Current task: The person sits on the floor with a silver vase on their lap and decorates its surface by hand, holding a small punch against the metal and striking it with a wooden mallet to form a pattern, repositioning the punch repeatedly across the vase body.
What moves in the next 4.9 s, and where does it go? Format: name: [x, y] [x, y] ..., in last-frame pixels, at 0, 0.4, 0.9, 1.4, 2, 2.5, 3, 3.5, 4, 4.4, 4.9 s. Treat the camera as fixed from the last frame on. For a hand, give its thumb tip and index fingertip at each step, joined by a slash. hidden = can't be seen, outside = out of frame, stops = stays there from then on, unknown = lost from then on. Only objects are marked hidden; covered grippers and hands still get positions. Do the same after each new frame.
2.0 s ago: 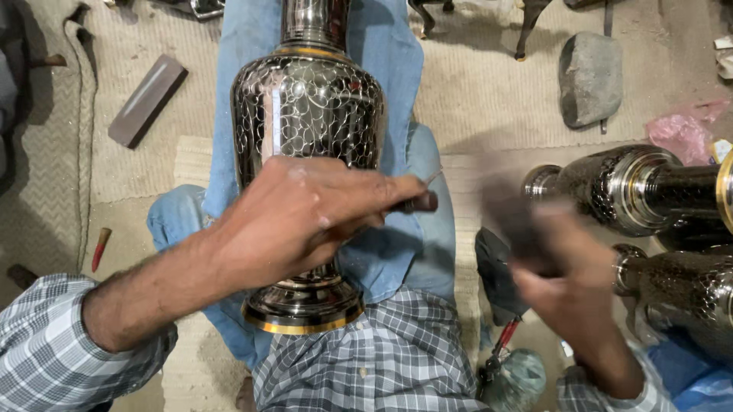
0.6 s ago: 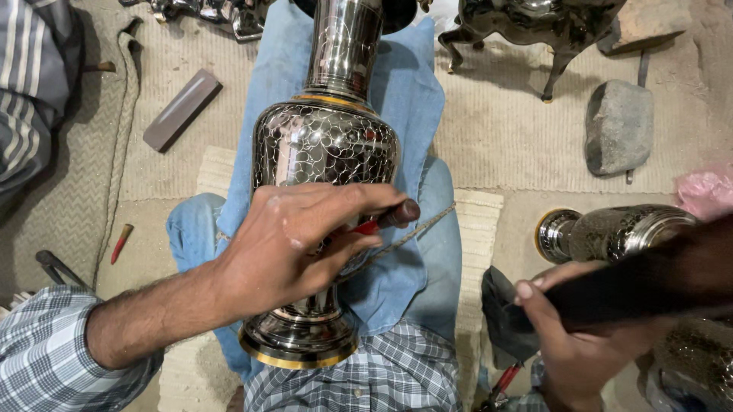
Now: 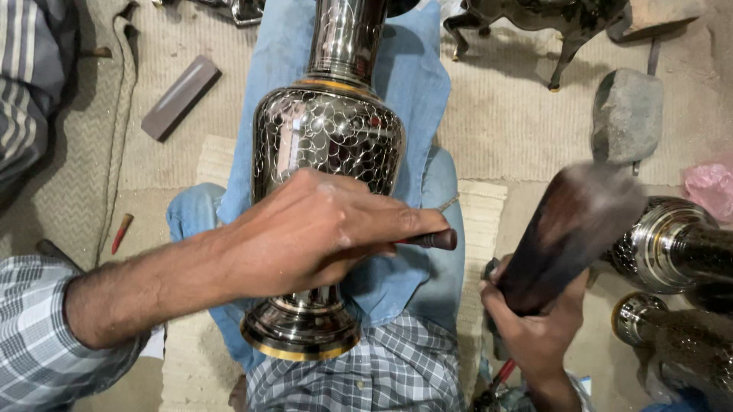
small red-handled metal punch: [426, 239] [428, 246] [423, 246] [417, 230] [413, 270] [417, 233] [383, 231] [386, 219] [417, 240] [390, 226] [329, 175]
dark wooden mallet stick: [567, 240] [556, 255] [566, 255] [504, 255] [509, 299] [488, 247] [482, 233] [506, 225] [627, 278] [490, 243] [510, 232]
left hand: [363, 237]/[439, 220] [346, 244]/[443, 221] [346, 253]/[429, 228] [359, 222]/[435, 215] [361, 263]/[447, 264] [360, 245]/[419, 211] [360, 237]/[392, 200] [377, 222]/[398, 194] [360, 247]/[426, 218] [381, 215]/[416, 201] [338, 205]/[326, 146]
right hand: [489, 288]/[538, 258] [487, 288]/[515, 268] [493, 278]/[512, 269] [456, 294]/[500, 257] [469, 302]/[482, 312] [496, 288]/[531, 243] [520, 283]/[538, 225] [525, 276]/[561, 212] [517, 285]/[575, 261] [492, 292]/[529, 243] [387, 266]/[404, 252]

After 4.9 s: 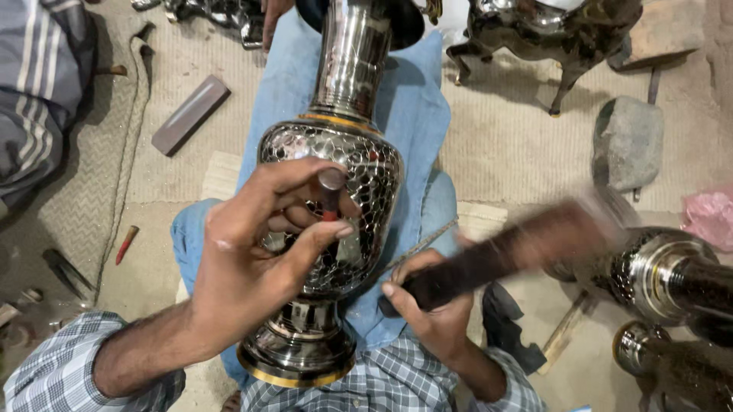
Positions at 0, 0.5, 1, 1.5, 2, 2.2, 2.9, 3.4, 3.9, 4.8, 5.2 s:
small red-handled metal punch: [330, 197] [354, 222] [362, 226] [397, 233] [418, 255] [411, 233] [411, 296] [412, 240] [377, 230] [357, 239] [349, 244]
dark wooden mallet stick: [510, 254] [580, 193] [476, 207] [494, 227] [592, 254] [505, 257] [480, 315] [551, 250] [498, 218] [448, 232] [463, 209]
left hand: [338, 226]/[327, 169] [355, 243]/[345, 194] [360, 246]/[358, 203] [375, 247]/[407, 215] [386, 269]/[433, 236] [391, 251]/[430, 210] [382, 297]/[448, 302] [364, 249]/[415, 214] [357, 246]/[379, 194] [330, 258]/[300, 234] [357, 251]/[343, 223]
right hand: [386, 284]/[403, 271] [494, 270]/[547, 231] [543, 270]/[538, 214] [517, 286]/[535, 221] [496, 291]/[513, 288] [465, 304]/[497, 270] [465, 326]/[513, 321] [499, 293]/[549, 259] [516, 271]/[545, 206] [568, 275]/[545, 208] [544, 269]/[494, 167]

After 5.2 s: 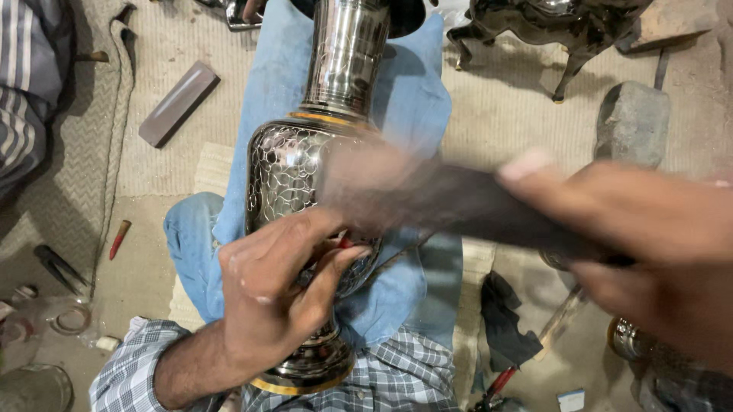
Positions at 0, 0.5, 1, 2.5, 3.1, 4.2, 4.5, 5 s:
small red-handled metal punch: [347, 241] [313, 242] [376, 230] [419, 282] [424, 266] [404, 227] [396, 232] [296, 215]
dark wooden mallet stick: [464, 204] [635, 136] [477, 213] [558, 337] [503, 288] [611, 186] [480, 229] [487, 189]
left hand: [355, 248]/[341, 221] [331, 250]/[306, 228] [370, 242]/[388, 206] [398, 296]/[465, 289] [370, 256]/[446, 256] [365, 248]/[407, 207] [366, 249]/[405, 201] [326, 237]/[292, 205]
right hand: [545, 264]/[497, 161] [556, 231]/[566, 202] [533, 274]/[524, 191] [464, 320]/[519, 311] [466, 307]/[480, 295] [513, 266]/[562, 227] [495, 274]/[519, 218] [516, 247]/[540, 179]

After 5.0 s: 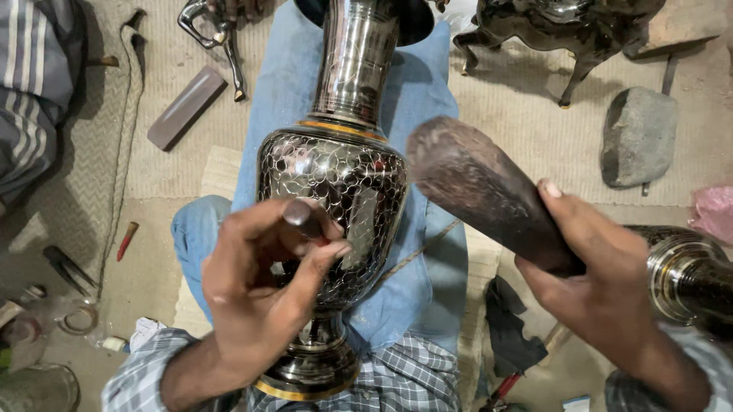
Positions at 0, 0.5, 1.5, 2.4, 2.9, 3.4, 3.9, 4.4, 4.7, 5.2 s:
small red-handled metal punch: [302, 220] [280, 247] [395, 242] [423, 296] [422, 239] [374, 224] [351, 240] [394, 228] [380, 230] [322, 227]
dark wooden mallet stick: [493, 195] [646, 125] [492, 236] [503, 313] [576, 236] [539, 144] [480, 203] [609, 141] [519, 182] [451, 169]
left hand: [331, 242]/[298, 209] [322, 247]/[268, 226] [382, 252]/[417, 214] [396, 299]/[460, 302] [383, 249]/[427, 217] [367, 245]/[365, 195] [362, 241]/[343, 203] [377, 249]/[406, 196] [372, 249]/[386, 195] [348, 241]/[315, 211]
right hand: [521, 252]/[546, 185] [596, 188]/[548, 183] [515, 286]/[529, 219] [482, 314]/[504, 301] [521, 276]/[556, 244] [547, 240]/[584, 128] [594, 257]/[534, 163] [572, 244]/[599, 162] [560, 253]/[564, 142] [563, 231]/[495, 141]

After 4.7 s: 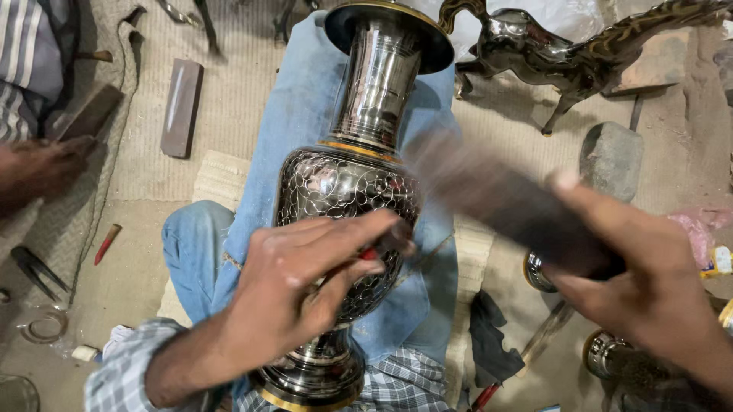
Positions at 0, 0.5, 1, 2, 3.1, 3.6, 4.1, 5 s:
small red-handled metal punch: [383, 245] [325, 239] [312, 240] [404, 242] [430, 272] [411, 241] [414, 241] [431, 281]
dark wooden mallet stick: [510, 204] [452, 189] [508, 125] [500, 237] [592, 315] [577, 222] [548, 228] [502, 290]
left hand: [373, 262]/[391, 211] [348, 254]/[319, 223] [347, 255]/[308, 226] [383, 261]/[412, 222] [404, 283]/[459, 266] [381, 255]/[417, 224] [387, 252]/[423, 222] [403, 283]/[449, 276]
right hand: [544, 271]/[553, 170] [551, 252]/[497, 168] [561, 243]/[541, 121] [526, 302]/[536, 225] [493, 316]/[521, 311] [520, 273]/[565, 243] [518, 285]/[542, 247] [492, 313]/[536, 280]

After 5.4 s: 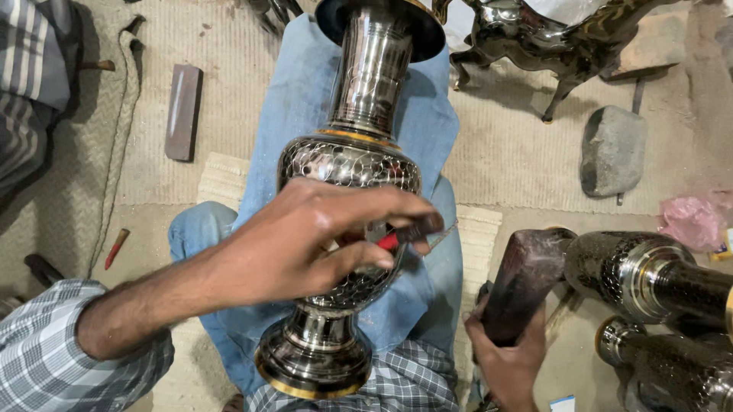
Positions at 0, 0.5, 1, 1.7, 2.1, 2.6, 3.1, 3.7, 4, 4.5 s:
small red-handled metal punch: [405, 235] [431, 264] [432, 300] [439, 294] [437, 267] [441, 275] [400, 204] [256, 238] [280, 253] [284, 288]
dark wooden mallet stick: [521, 284] [616, 355] [538, 350] [542, 335] [525, 288] [642, 345] [562, 294] [574, 346] [517, 289] [450, 325]
left hand: [387, 255]/[433, 217] [398, 281]/[454, 255] [402, 307]/[470, 308] [408, 302]/[477, 299] [413, 286]/[473, 253] [411, 285]/[477, 270] [399, 225]/[433, 191] [272, 250]/[252, 215] [294, 262]/[282, 231] [290, 294]/[272, 267]
right hand: [470, 320]/[502, 296] [510, 327]/[552, 330] [489, 331]/[500, 334] [504, 329]/[530, 327] [505, 320]/[557, 293] [527, 314]/[604, 306] [495, 321]/[535, 295] [417, 287]/[479, 258] [426, 320]/[456, 279] [402, 384]/[419, 343]

